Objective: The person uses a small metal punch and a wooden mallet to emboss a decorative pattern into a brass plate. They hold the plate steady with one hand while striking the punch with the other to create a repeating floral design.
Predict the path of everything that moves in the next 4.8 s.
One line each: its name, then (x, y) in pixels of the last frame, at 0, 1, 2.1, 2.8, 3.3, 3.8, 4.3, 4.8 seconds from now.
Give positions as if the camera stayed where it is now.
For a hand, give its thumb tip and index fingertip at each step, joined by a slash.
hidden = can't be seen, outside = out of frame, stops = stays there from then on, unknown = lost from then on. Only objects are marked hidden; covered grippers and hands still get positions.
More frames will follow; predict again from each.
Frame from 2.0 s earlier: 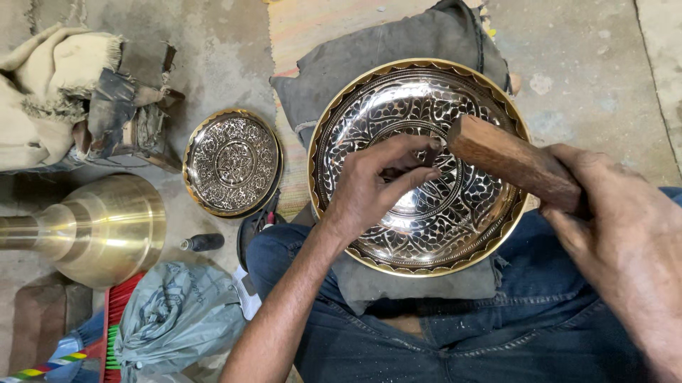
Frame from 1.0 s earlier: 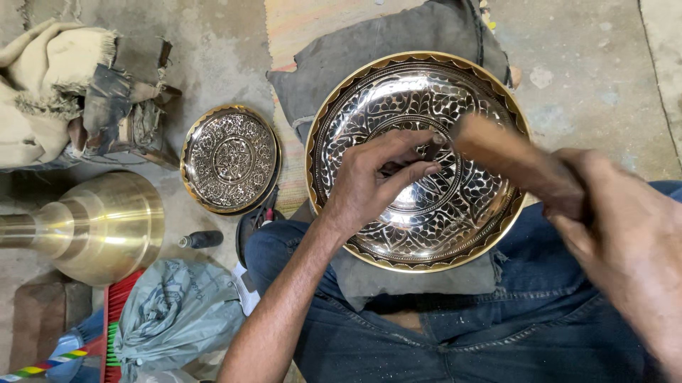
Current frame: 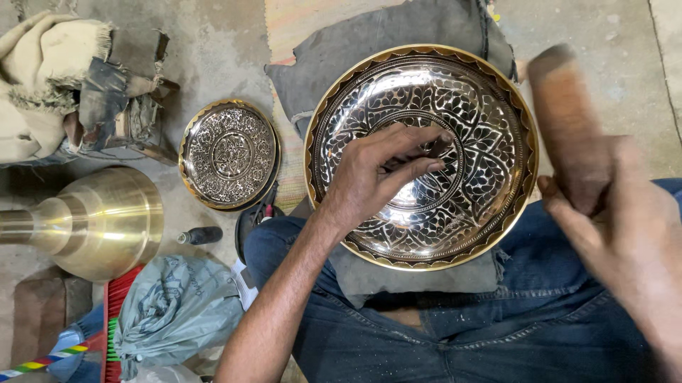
wooden mallet: (570, 128) (509, 188) (528, 150) (541, 156) (561, 143) (569, 140) (543, 153) (564, 139)
right hand: (552, 195)/(585, 148) (560, 219)/(573, 167) (549, 205)/(568, 145) (549, 208)/(569, 165) (549, 208)/(580, 157) (551, 203)/(586, 148) (543, 209)/(574, 164) (544, 212)/(577, 162)

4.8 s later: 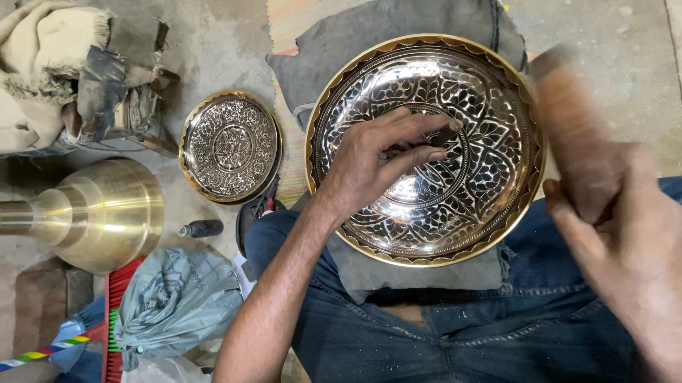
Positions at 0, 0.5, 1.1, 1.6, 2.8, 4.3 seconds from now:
wooden mallet: (575, 133) (569, 133) (548, 151) (537, 154) (510, 153) (592, 154)
small metal punch: (448, 131) (448, 131) (449, 131) (439, 127) (437, 129) (319, 55)
left hand: (438, 160)/(448, 124) (439, 160)/(451, 122) (436, 160)/(450, 121) (434, 153)/(441, 118) (433, 154)/(442, 120) (335, 80)/(320, 46)
right hand: (552, 209)/(588, 158) (550, 200)/(594, 160) (549, 215)/(583, 165) (547, 214)/(582, 161) (547, 207)/(570, 154) (537, 202)/(576, 177)

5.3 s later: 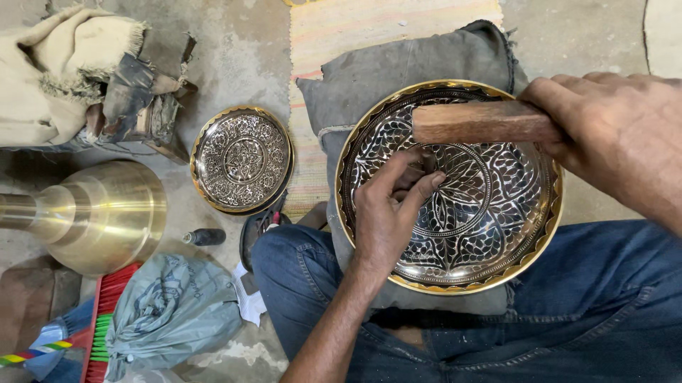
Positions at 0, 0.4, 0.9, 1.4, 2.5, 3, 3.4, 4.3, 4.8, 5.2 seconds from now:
wooden mallet: (486, 122) (497, 79) (499, 92) (496, 132) (495, 122) (497, 154) (496, 162) (506, 171) (506, 166) (516, 126)
small metal punch: (428, 164) (427, 161) (429, 163) (431, 164) (434, 165) (433, 172) (433, 176) (435, 176) (428, 172) (428, 173)
left hand: (439, 177)/(426, 158) (438, 180)/(427, 156) (439, 181)/(426, 153) (438, 182)/(428, 152) (442, 186)/(433, 156) (437, 185)/(435, 155) (439, 187)/(436, 160) (440, 193)/(435, 160) stops
right hand: (536, 138)/(535, 104) (534, 138)/(536, 92) (538, 146)/(535, 101) (547, 161)/(551, 120) (545, 167)/(558, 135) (548, 170)/(556, 140) (548, 189)/(560, 153) (551, 202)/(560, 173) (553, 208)/(547, 152) (546, 173)/(547, 125)

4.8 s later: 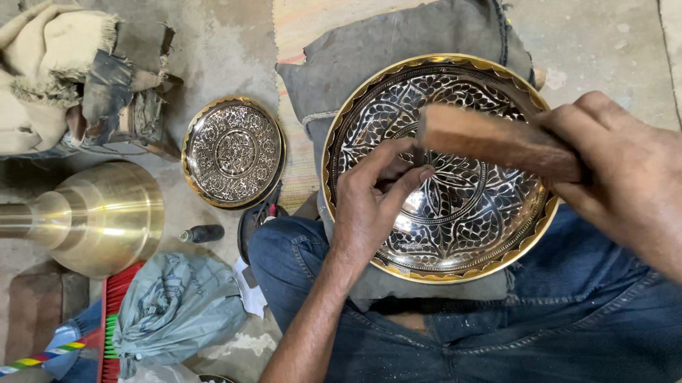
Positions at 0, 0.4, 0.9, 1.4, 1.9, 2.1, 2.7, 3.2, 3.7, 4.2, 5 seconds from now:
wooden mallet: (501, 141) (509, 96) (508, 107) (502, 141) (502, 136) (523, 108) (513, 130) (489, 154) (492, 165) (506, 155) (561, 117)
small metal punch: (419, 153) (418, 154) (420, 154) (422, 156) (423, 155) (424, 155) (426, 157) (422, 166) (418, 169) (425, 163) (399, 181)
left hand: (427, 175)/(417, 145) (427, 175)/(419, 145) (426, 176)/(417, 145) (426, 175)/(419, 143) (426, 176)/(419, 144) (425, 176)/(419, 143) (425, 179)/(422, 145) (426, 180)/(425, 150) (426, 183)/(426, 151) (424, 183)/(422, 148) (412, 193)/(398, 169)
right hand: (553, 182)/(545, 123) (543, 146)/(544, 93) (543, 166)/(543, 117) (555, 161)/(556, 120) (553, 171)/(559, 125) (550, 176)/(557, 134) (552, 187)/(552, 143) (545, 186)/(556, 153) (547, 194)/(557, 161) (544, 200)/(542, 152) (529, 163)/(559, 132)

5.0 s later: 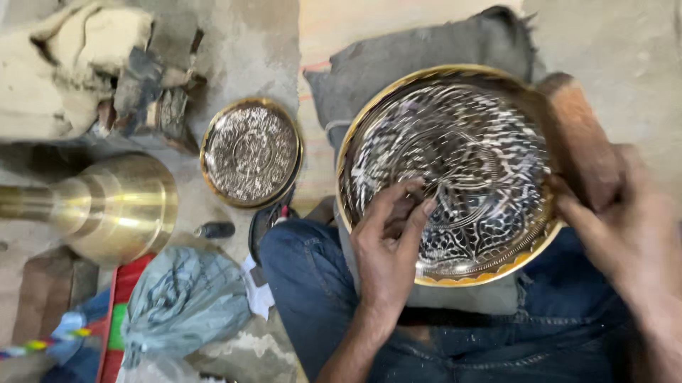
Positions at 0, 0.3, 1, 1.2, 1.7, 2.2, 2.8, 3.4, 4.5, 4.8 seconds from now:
wooden mallet: (581, 140) (537, 128) (478, 146) (485, 120) (484, 152) (505, 86) (486, 157) (487, 162) (479, 163) (479, 159)
small metal punch: (419, 191) (425, 170) (416, 173) (418, 176) (419, 180) (418, 176) (421, 180) (420, 183) (415, 186) (414, 186)
left hand: (430, 204)/(418, 180) (437, 185)/(425, 159) (425, 190)/(414, 169) (426, 192)/(417, 167) (427, 191)/(415, 168) (427, 192)/(416, 168) (424, 192)/(417, 166) (424, 195)/(415, 167) (423, 198)/(414, 178) (425, 199)/(414, 177)
right hand: (546, 183)/(578, 155) (550, 182)/(580, 134) (527, 161)/(533, 129) (532, 158)/(541, 122) (537, 164)/(548, 132) (535, 146)/(551, 112) (537, 164)/(545, 132) (544, 176)/(549, 142) (527, 180)/(542, 156) (534, 184)/(536, 146)

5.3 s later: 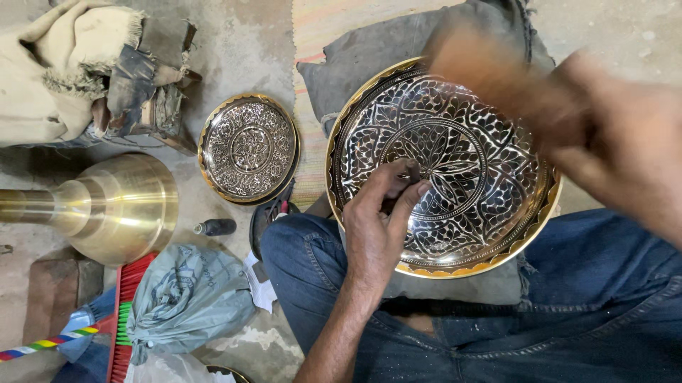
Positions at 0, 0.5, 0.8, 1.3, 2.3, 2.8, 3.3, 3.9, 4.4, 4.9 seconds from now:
wooden mallet: (506, 83) (495, 123) (495, 127) (491, 159) (493, 164) (486, 154) (488, 156) (490, 162) (480, 163) (486, 138)
right hand: (533, 147)/(547, 104) (542, 168)/(543, 131) (544, 176)/(552, 138) (539, 181)/(553, 150) (549, 191)/(554, 157) (533, 169)/(540, 141) (540, 185)/(544, 147) (541, 172)/(552, 149) (535, 185)/(539, 147) (533, 179)/(539, 156)

